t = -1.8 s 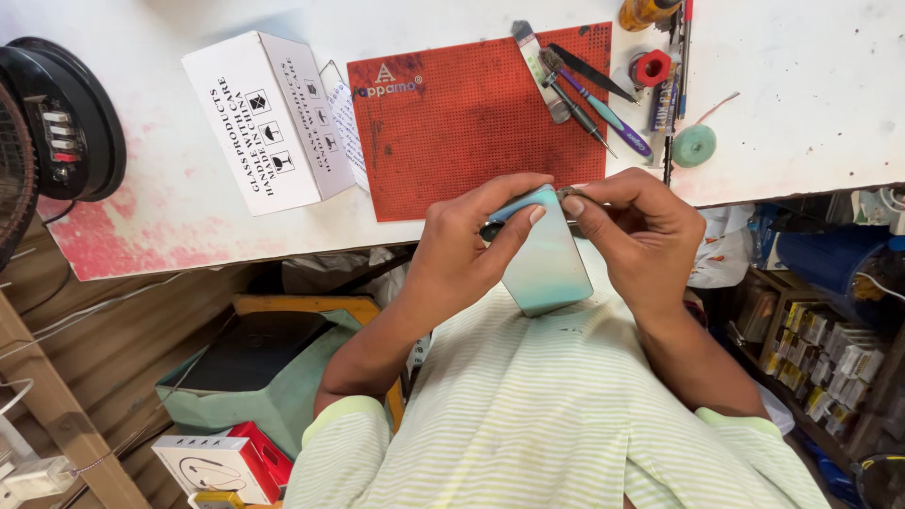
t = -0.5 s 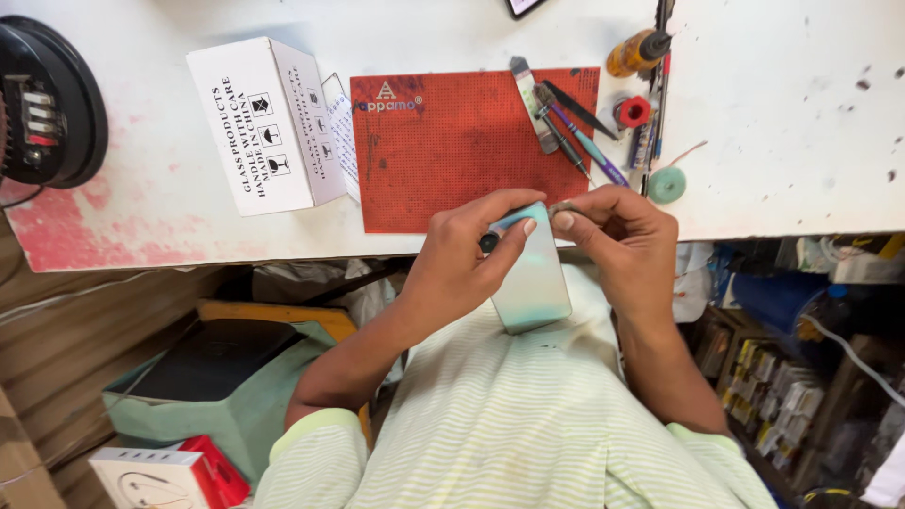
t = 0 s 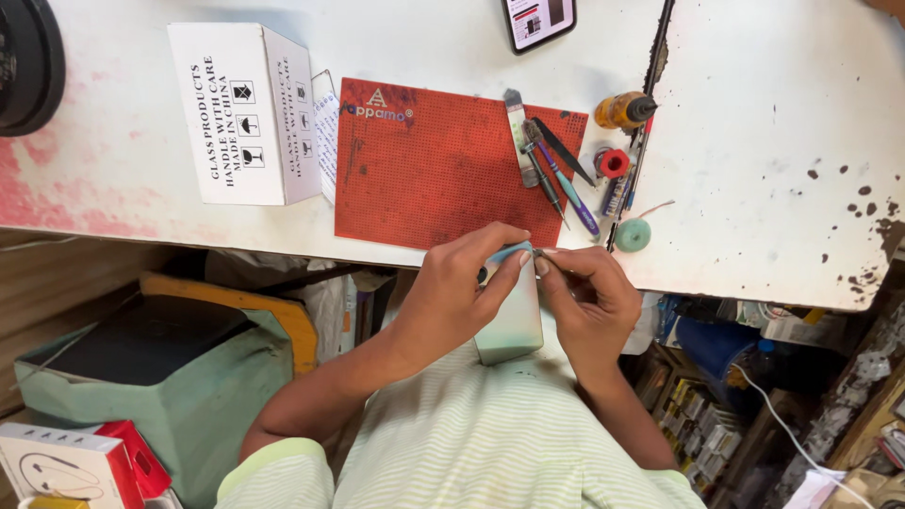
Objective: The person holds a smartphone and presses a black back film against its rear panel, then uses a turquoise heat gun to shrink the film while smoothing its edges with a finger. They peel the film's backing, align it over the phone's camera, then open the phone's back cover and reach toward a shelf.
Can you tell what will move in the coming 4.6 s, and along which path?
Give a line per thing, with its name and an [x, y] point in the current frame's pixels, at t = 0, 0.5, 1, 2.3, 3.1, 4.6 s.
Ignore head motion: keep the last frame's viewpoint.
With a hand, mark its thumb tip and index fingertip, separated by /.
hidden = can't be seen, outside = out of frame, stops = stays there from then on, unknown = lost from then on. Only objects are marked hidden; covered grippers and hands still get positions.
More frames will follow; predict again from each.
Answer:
iridescent blue smartphone: [508, 305] [544, 297] [534, 292] [506, 302] [508, 306] [516, 307]
metal razor blade: [544, 254] [574, 239] [572, 227] [546, 243] [549, 245] [561, 252]
left hand: [523, 258]/[523, 238] [552, 247]/[553, 232] [538, 242]/[546, 221] [506, 258]/[520, 226] [510, 263]/[526, 230] [522, 270]/[543, 238]
right hand: [542, 263]/[552, 256] [577, 249]/[581, 239] [577, 238]/[580, 225] [546, 254]/[555, 248] [550, 253]/[557, 241] [561, 264]/[561, 250]

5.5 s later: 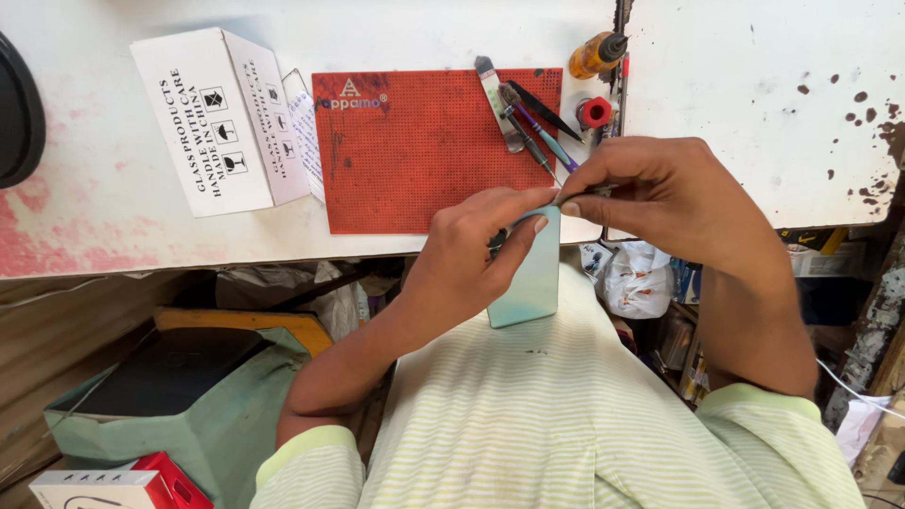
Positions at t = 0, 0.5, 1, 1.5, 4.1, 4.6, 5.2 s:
iridescent blue smartphone: [525, 270] [523, 269] [522, 269] [527, 273] hidden hidden [609, 291]
metal razor blade: [570, 198] [565, 198] [565, 194] [573, 200] hidden hidden [693, 242]
left hand: [537, 224]/[549, 189] [540, 222]/[526, 197] [539, 219]/[523, 193] [553, 221]/[533, 199] unknown

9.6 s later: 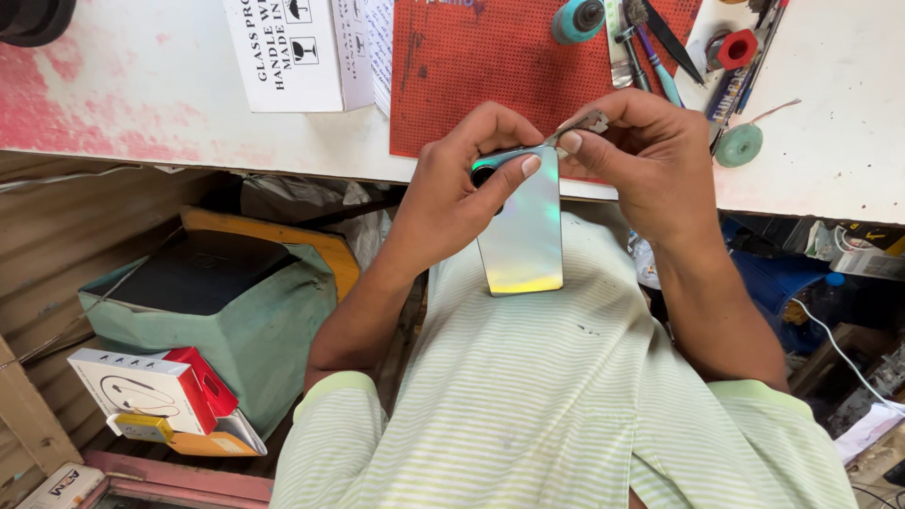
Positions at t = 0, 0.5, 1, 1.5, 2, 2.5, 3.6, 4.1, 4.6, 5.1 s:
iridescent blue smartphone: [519, 222] [517, 228] [520, 216] [521, 224] [523, 223] [525, 226] [518, 238] [524, 241] stops
metal razor blade: [581, 126] [577, 132] [568, 110] [577, 126] [581, 125] [589, 132] [570, 152] [569, 160] [564, 163] [556, 158]
left hand: [534, 162]/[529, 142] [532, 166]/[532, 146] [508, 147]/[524, 128] [511, 157]/[534, 136] [512, 159]/[535, 139] [516, 163]/[541, 144] [514, 167]/[529, 151] [520, 173]/[542, 159] [521, 171]/[548, 158] [534, 183]/[538, 154]
right hand: [570, 138]/[571, 124] [568, 140]/[570, 129] [565, 121]/[561, 114] [570, 135]/[569, 128] [567, 141]/[566, 132] [574, 148]/[574, 137] [558, 165]/[560, 155] [559, 175]/[560, 166] [562, 178]/[561, 166] [553, 172]/[549, 161]

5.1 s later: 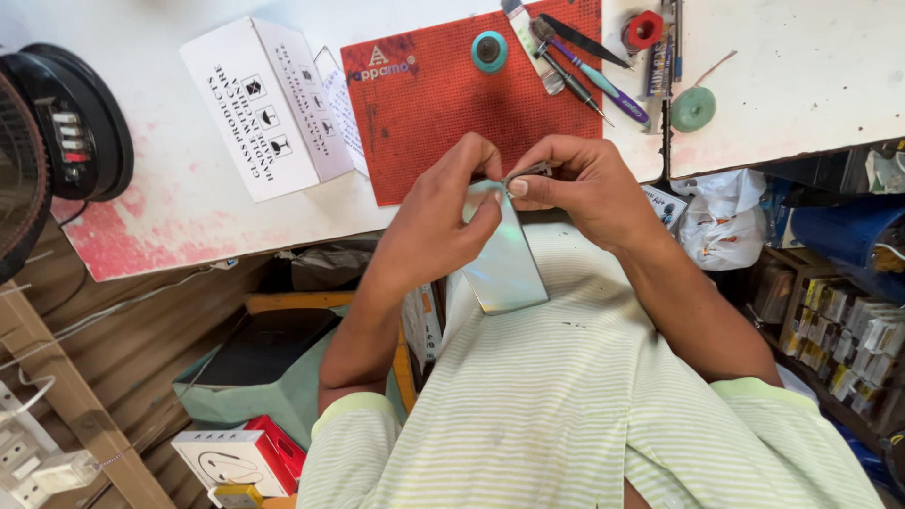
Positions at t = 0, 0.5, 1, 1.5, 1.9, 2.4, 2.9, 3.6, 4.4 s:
iridescent blue smartphone: [502, 252] [468, 255] [421, 188] [480, 132] [504, 106] [503, 118] [500, 131] [575, 191] [658, 252]
metal razor blade: [532, 170] [534, 143] [536, 118] stops
black and gold screen protector card: hidden hidden hidden hidden hidden hidden hidden outside [793, 52]
left hand: [495, 197]/[488, 173] [457, 192]/[451, 172] [425, 122]/[422, 102] [510, 54]/[505, 23] [541, 25]/outside [532, 38]/[529, 10] [523, 52]/[522, 29] [592, 117]/[595, 98] [665, 187]/[660, 164]
right hand: [518, 183]/[514, 175] [502, 141]/[501, 121] [747, 167]/[763, 155] outside outside outside outside outside/[903, 270] [707, 159]/[719, 122]

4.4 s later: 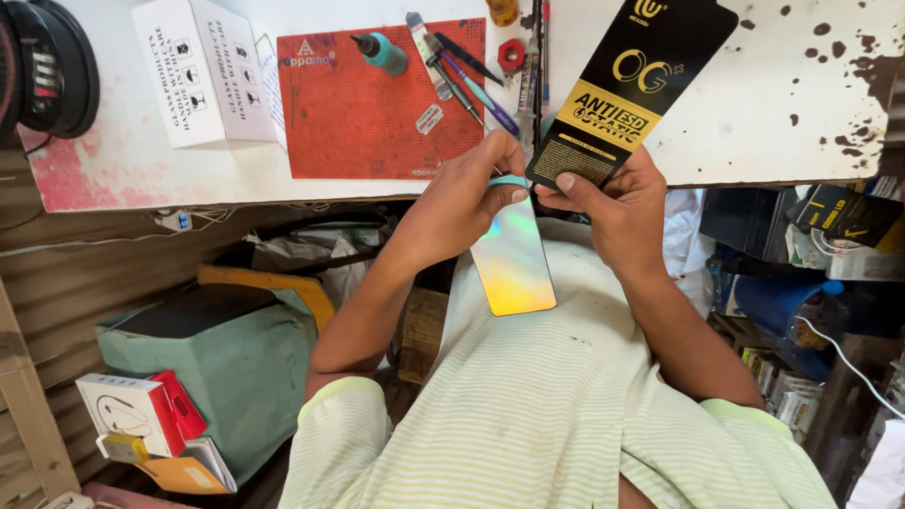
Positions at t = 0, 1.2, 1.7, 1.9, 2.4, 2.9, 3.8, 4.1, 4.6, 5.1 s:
iridescent blue smartphone: [511, 249] [525, 249] [524, 252] [505, 252] [481, 257] [510, 254] [498, 244] [496, 242] [497, 241] [476, 244]
black and gold screen protector card: [629, 91] [610, 94] [556, 104] [520, 89] [520, 101] [600, 122] [598, 151] [595, 144] [583, 148] [528, 150]
left hand: [523, 192]/[512, 167] [538, 194]/[531, 172] [536, 194]/[521, 167] [504, 195]/[494, 167] [459, 201]/[462, 188] [500, 202]/[523, 177] [481, 189]/[499, 162] [478, 186]/[495, 159] [478, 186]/[493, 162] [448, 193]/[459, 169]
right hand: [565, 175]/[577, 144] [572, 184]/[568, 156] [566, 177]/[555, 156] [539, 185]/[534, 163] [500, 196]/[504, 174] [538, 204]/[538, 186] [541, 237]/[542, 215] [540, 235]/[542, 211] [583, 194]/[573, 167] [712, 211]/[743, 166]

